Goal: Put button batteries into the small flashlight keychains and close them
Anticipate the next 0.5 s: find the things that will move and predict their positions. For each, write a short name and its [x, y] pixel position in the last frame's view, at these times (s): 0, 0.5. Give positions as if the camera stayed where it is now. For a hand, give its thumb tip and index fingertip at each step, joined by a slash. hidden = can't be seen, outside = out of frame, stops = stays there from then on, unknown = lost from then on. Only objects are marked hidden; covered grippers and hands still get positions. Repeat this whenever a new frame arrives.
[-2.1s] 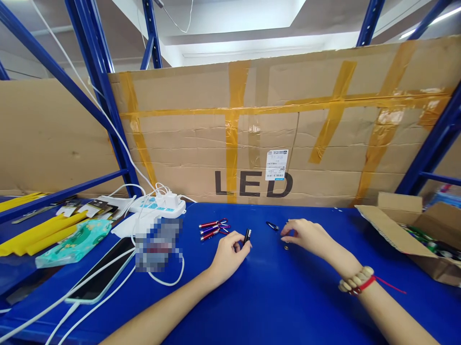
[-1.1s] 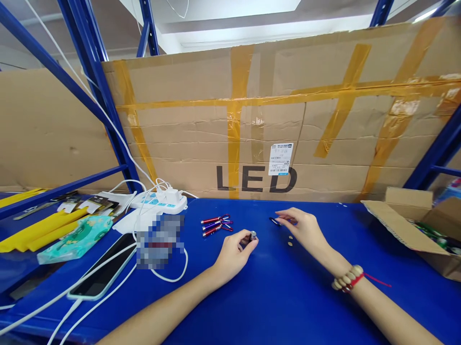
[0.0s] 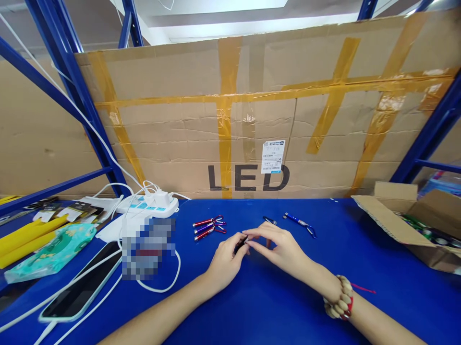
right hand: [250, 242]/[242, 235] [289, 233]/[285, 230]

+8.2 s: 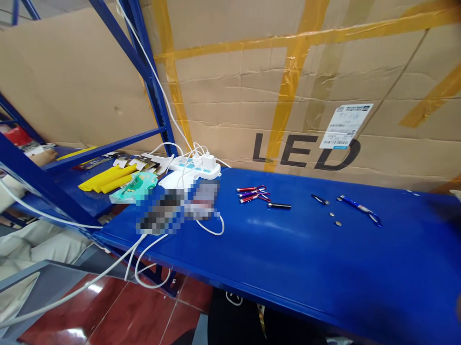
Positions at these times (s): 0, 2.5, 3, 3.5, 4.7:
black flashlight body: [279, 206] [279, 206] [279, 206] [279, 206] [301, 216]
silver button battery: [338, 223] [338, 223] [338, 223] [338, 223] [317, 234]

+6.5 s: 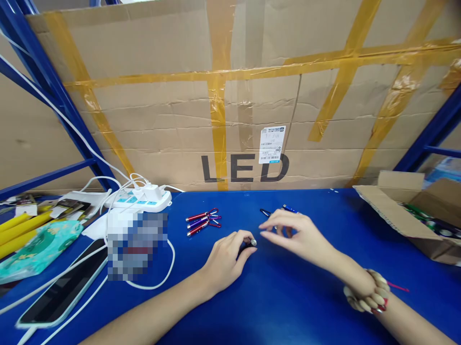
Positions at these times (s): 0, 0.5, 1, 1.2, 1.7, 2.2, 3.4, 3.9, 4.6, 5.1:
flashlight end cap with black carabiner: [265, 213] [265, 213] [265, 213] [265, 213] [265, 213] [265, 213] [265, 213] [266, 213] [284, 213] [290, 207]
silver button battery: hidden hidden [272, 228] [272, 230] [263, 228] [256, 242] hidden hidden hidden hidden
left hand: [252, 246]/[253, 243] [256, 249]/[252, 249] [258, 251]/[256, 252] [258, 251]/[256, 250] [257, 249]/[255, 249] [258, 251]/[258, 249] [252, 245]/[257, 250] [255, 247]/[255, 250] [252, 243]/[254, 250] [250, 241]/[253, 246]
right hand: [265, 231]/[261, 230] [279, 225]/[278, 223] [278, 229]/[272, 230] [276, 231]/[271, 232] [269, 231]/[263, 231] [256, 245]/[253, 237] [277, 215]/[272, 207] [274, 218]/[267, 211] [281, 206]/[289, 209] [286, 202]/[281, 200]

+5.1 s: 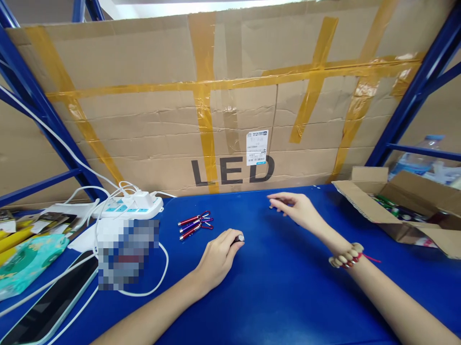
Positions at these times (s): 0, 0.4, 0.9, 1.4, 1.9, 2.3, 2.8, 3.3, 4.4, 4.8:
black flashlight body: [238, 239] [235, 239] [235, 237] [237, 239] [235, 238] [229, 233] [231, 235] [230, 234] [236, 243] [235, 243]
flashlight end cap with black carabiner: [275, 205] [277, 208] [271, 221] [252, 233] [252, 235] [262, 232] stops
blue flashlight keychain: [282, 211] [282, 211] [282, 211] [282, 211] [282, 211] [282, 211] [282, 210] [281, 201] hidden hidden
left hand: [239, 239]/[243, 243] [241, 239]/[241, 244] [239, 236]/[242, 239] [241, 239]/[246, 241] [240, 239]/[245, 237] [236, 233]/[240, 233] [236, 234]/[239, 235] [235, 234]/[236, 237] [243, 244]/[243, 244] [243, 243]/[241, 245]
right hand: [271, 201]/[267, 199] [272, 210]/[269, 209] [269, 222]/[264, 222] [248, 233]/[246, 234] [243, 240]/[242, 239] [255, 232]/[256, 232] [286, 211]/[284, 211] [282, 204]/[279, 201] [269, 218]/[265, 219] [262, 220]/[261, 221]

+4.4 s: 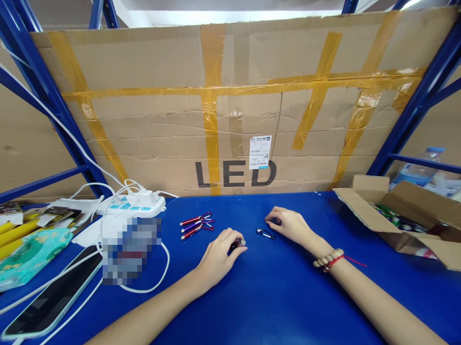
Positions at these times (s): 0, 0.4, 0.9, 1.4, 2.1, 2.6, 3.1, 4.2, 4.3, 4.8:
black flashlight body: [237, 244] [236, 244] [231, 240] [233, 240] [228, 232] [229, 234] [225, 232] stops
flashlight end cap with black carabiner: [265, 234] [265, 234] [265, 234] [265, 234] [265, 234] [265, 234] [265, 236] [266, 237] [252, 239] hidden
left hand: [243, 245]/[243, 246] [244, 245]/[241, 246] [241, 239]/[245, 242] [240, 240]/[245, 238] [232, 232]/[237, 230] [236, 235]/[235, 232] [233, 231]/[232, 229] [230, 229]/[235, 225] [228, 228]/[234, 223] [229, 230]/[236, 227]
right hand: [269, 221]/[266, 222] [262, 223]/[261, 224] [263, 229]/[262, 230] [273, 216]/[269, 219] [253, 241]/[248, 235] [260, 224]/[256, 223] [267, 235]/[267, 234] [266, 232]/[262, 223] [248, 251]/[246, 241] [240, 243]/[236, 235]

